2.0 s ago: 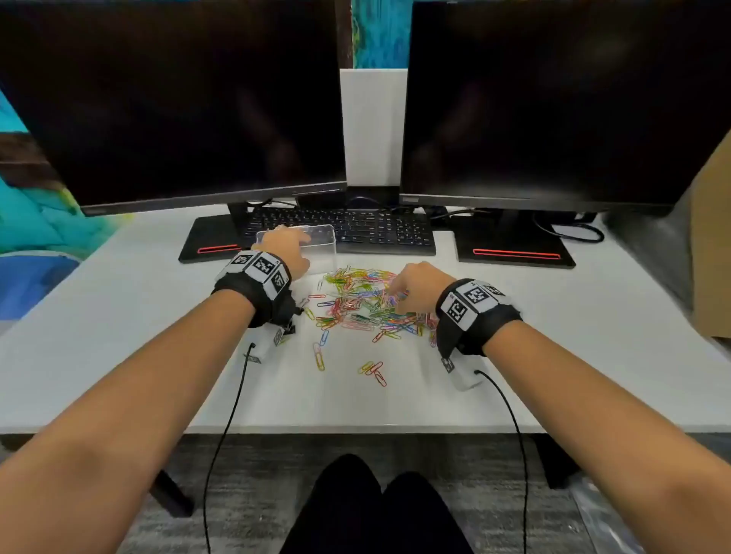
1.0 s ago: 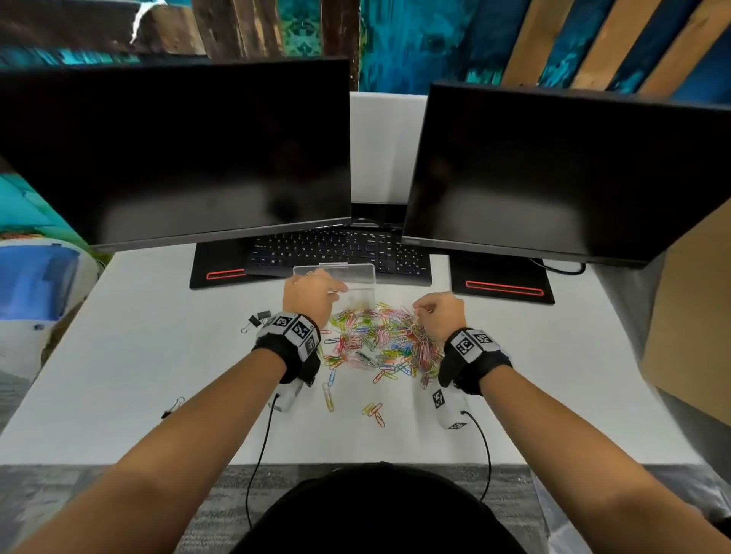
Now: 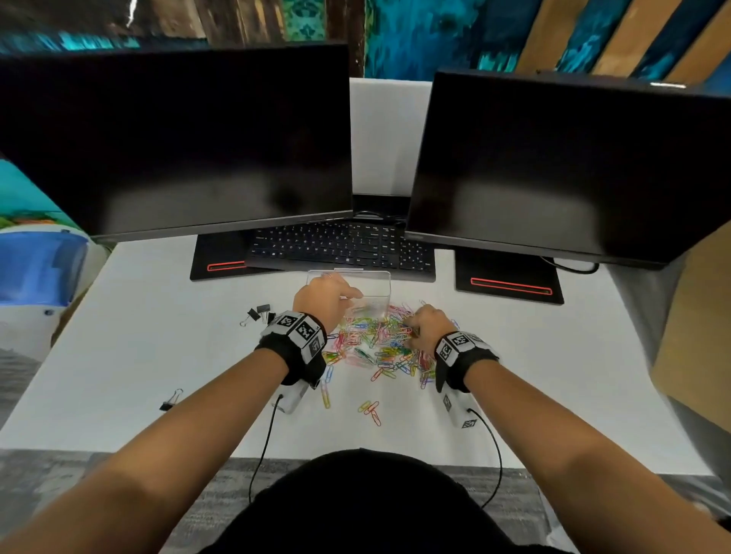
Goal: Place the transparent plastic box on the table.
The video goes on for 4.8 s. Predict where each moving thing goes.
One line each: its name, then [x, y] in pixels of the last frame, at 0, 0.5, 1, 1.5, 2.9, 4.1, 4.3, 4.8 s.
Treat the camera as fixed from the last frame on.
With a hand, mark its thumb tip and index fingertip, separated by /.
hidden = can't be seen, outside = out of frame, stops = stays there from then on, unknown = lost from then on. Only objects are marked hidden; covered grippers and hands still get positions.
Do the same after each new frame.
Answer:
transparent plastic box: [354, 292] [365, 297] [375, 291] [376, 275] [360, 248] [360, 248] [359, 249] [363, 262]
pile of colored paper clips: [377, 342] [377, 342] [377, 342] [377, 342] [377, 342] [357, 326] [358, 324] [367, 323]
left hand: [349, 294]/[360, 292] [361, 298]/[372, 294] [372, 294]/[383, 292] [346, 302]/[356, 292] [331, 241]/[334, 242] [333, 242]/[336, 244] [333, 244]/[336, 245] [335, 257]/[340, 258]
right hand: [403, 344]/[406, 324] [427, 307]/[418, 315] [400, 299]/[399, 275] [408, 289]/[399, 263] [379, 307]/[372, 292] [352, 319]/[359, 307] [366, 310]/[364, 298] [377, 333]/[370, 314]

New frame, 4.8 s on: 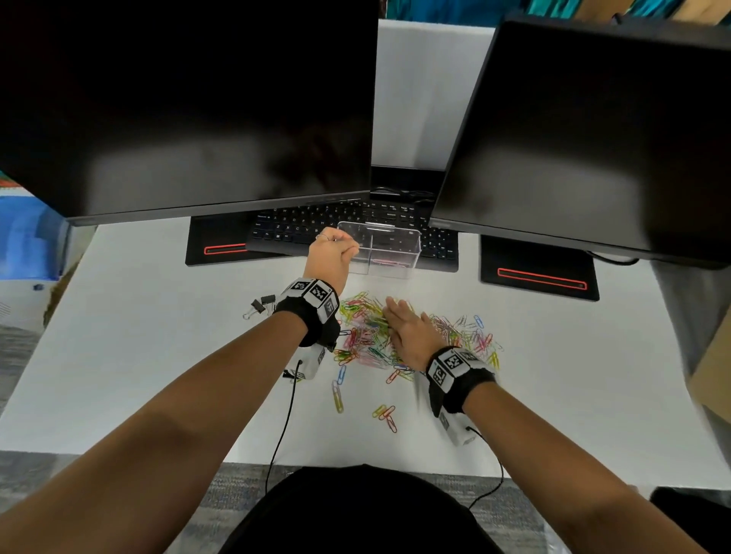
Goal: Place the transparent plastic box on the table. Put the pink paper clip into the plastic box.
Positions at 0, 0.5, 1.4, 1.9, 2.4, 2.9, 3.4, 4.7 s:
transparent plastic box: [379, 249] [395, 272] [388, 277] stops
pile of colored paper clips: [388, 335] [400, 346] stops
pink paper clip: [388, 264] [406, 284] [399, 285] stops
left hand: [349, 246]/[354, 246] [369, 270]/[370, 269] [340, 303]/[345, 286] [354, 329]/[350, 297] [365, 341]/[370, 318] [360, 391]/[329, 372] [353, 393]/[343, 378] [354, 334]/[366, 347]
right hand: [393, 329]/[385, 306] [401, 334]/[390, 334] [419, 285]/[416, 273] [450, 333]/[462, 314] [441, 350]/[450, 321] [443, 395]/[464, 367] [461, 379]/[450, 376] [387, 431]/[379, 399]

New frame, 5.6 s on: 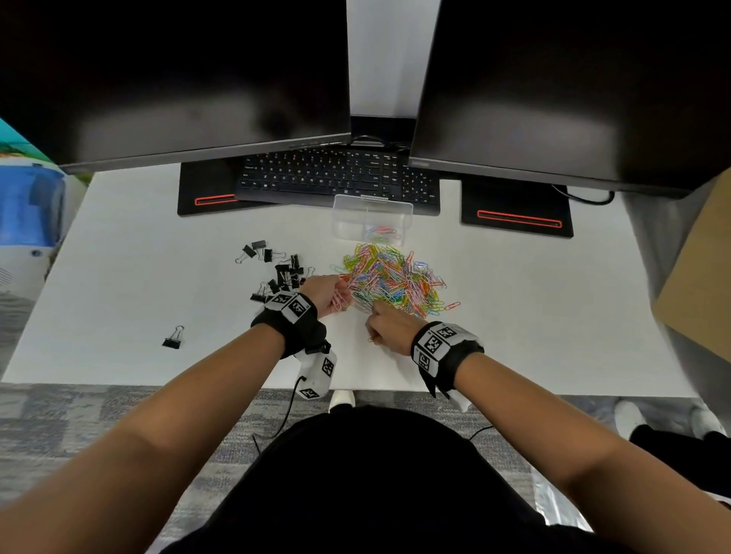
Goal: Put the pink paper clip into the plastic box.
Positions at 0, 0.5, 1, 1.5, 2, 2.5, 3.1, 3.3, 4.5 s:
bunch of pink paper clips: [340, 296] [345, 296] [341, 294] [340, 294] [346, 283] [346, 274] [355, 266] [359, 260] [382, 220]
left hand: [338, 284]/[343, 288] [337, 266]/[355, 284] [331, 266]/[349, 284] [334, 269]/[347, 285] [337, 250]/[357, 273] [344, 251]/[354, 265] [362, 254]/[364, 260] [369, 248]/[369, 250] [378, 204]/[377, 213]
right hand: [375, 334]/[373, 332] [367, 291]/[367, 288] [376, 338]/[372, 316] [387, 308]/[377, 311] [386, 266]/[374, 268] [392, 281]/[382, 286] [396, 267]/[395, 260] [400, 270]/[392, 274] [414, 221]/[412, 217]

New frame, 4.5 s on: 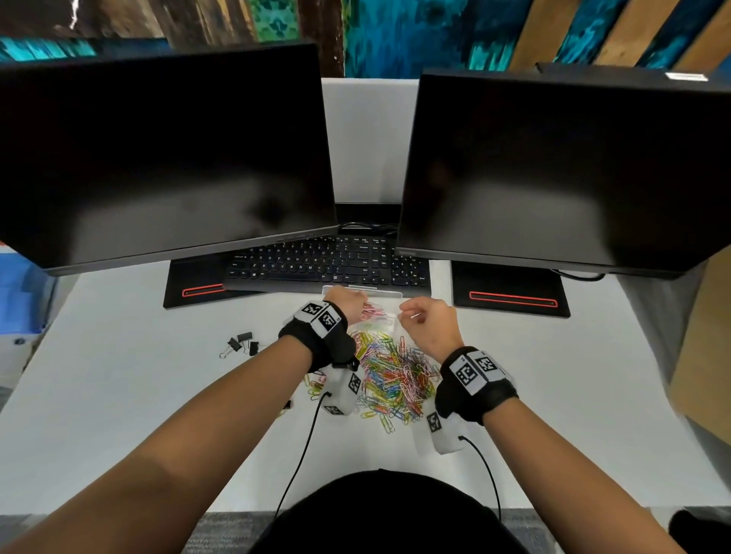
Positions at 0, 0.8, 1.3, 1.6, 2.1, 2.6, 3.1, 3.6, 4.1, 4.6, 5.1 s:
left hand: [366, 294]/[366, 301] [375, 326]/[382, 325] [368, 354]/[367, 340] [370, 321]/[378, 334] [373, 318]/[379, 325] [367, 296]/[369, 300] [356, 357]/[351, 346] [355, 337]/[359, 339] [366, 318]/[374, 336] [379, 346]/[378, 338] [378, 337]/[388, 335]
right hand: [403, 313]/[401, 308] [406, 353]/[405, 345] [416, 351]/[401, 353] [403, 338]/[397, 333] [406, 317]/[401, 312] [410, 331]/[402, 329] [382, 368]/[383, 356] [396, 346]/[390, 350] [396, 329]/[389, 322] [417, 374]/[417, 368] [412, 352]/[406, 355]

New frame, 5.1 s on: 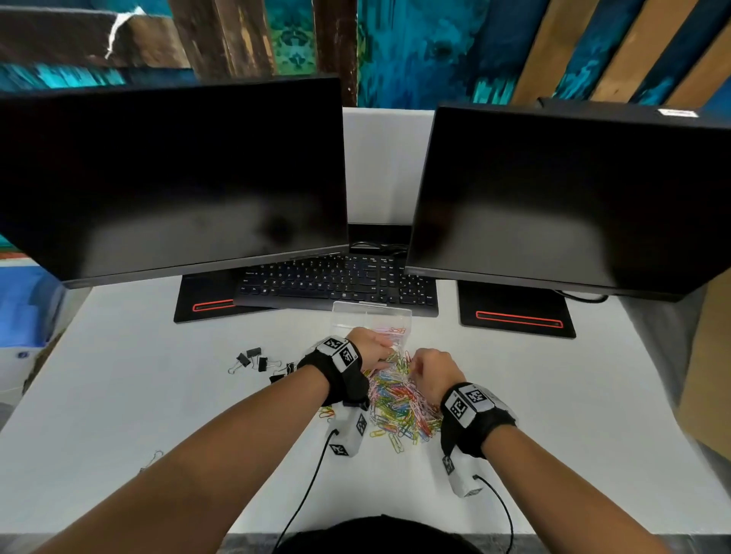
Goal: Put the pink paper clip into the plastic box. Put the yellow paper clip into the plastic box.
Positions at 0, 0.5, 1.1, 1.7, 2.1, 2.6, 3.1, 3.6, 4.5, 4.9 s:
left hand: [383, 355]/[393, 354] [380, 356]/[379, 355] [368, 332]/[378, 348] [370, 327]/[401, 319] [372, 315]/[390, 303] [351, 332]/[364, 312] [351, 334]/[358, 329] stops
right hand: [417, 371]/[411, 374] [404, 388]/[397, 391] [392, 341]/[385, 335] [415, 370]/[410, 368] [406, 354]/[402, 356] [392, 357]/[379, 330] [382, 350]/[370, 329] [375, 350]/[369, 338] [393, 373]/[380, 373] [396, 357]/[392, 352]

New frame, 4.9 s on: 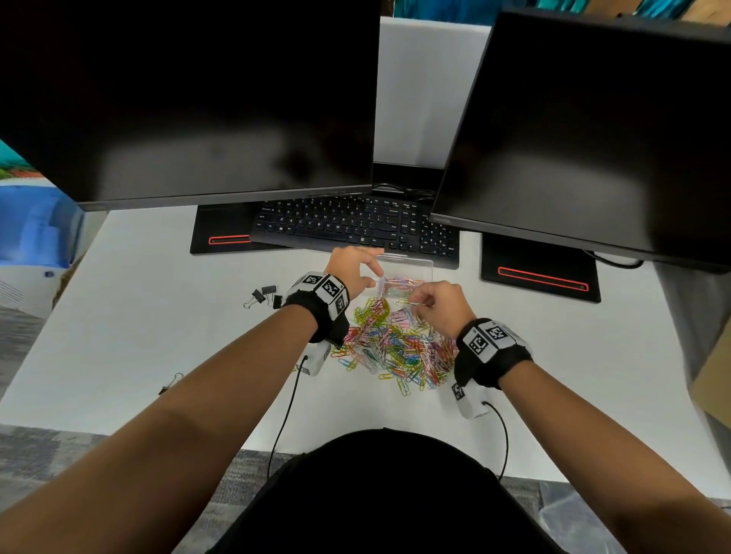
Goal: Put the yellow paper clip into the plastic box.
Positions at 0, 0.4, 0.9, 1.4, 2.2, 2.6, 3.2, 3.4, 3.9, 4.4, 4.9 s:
left hand: [374, 281]/[380, 276] [373, 281]/[379, 275] [373, 282]/[380, 276] [371, 280]/[378, 275] [368, 281]/[379, 277] [362, 281]/[378, 282] [357, 284]/[377, 283] [359, 284]/[381, 277] [357, 301]/[370, 297] [368, 336]/[368, 310] [365, 313]/[375, 309]
right hand: [415, 306]/[411, 300] [413, 257]/[407, 253] [406, 318]/[391, 314] [418, 329]/[407, 333] [396, 298]/[390, 297] [390, 328]/[378, 325] [411, 288]/[404, 289] [408, 268]/[403, 265] [418, 322]/[414, 321] [428, 331]/[416, 321] [436, 326]/[423, 327]

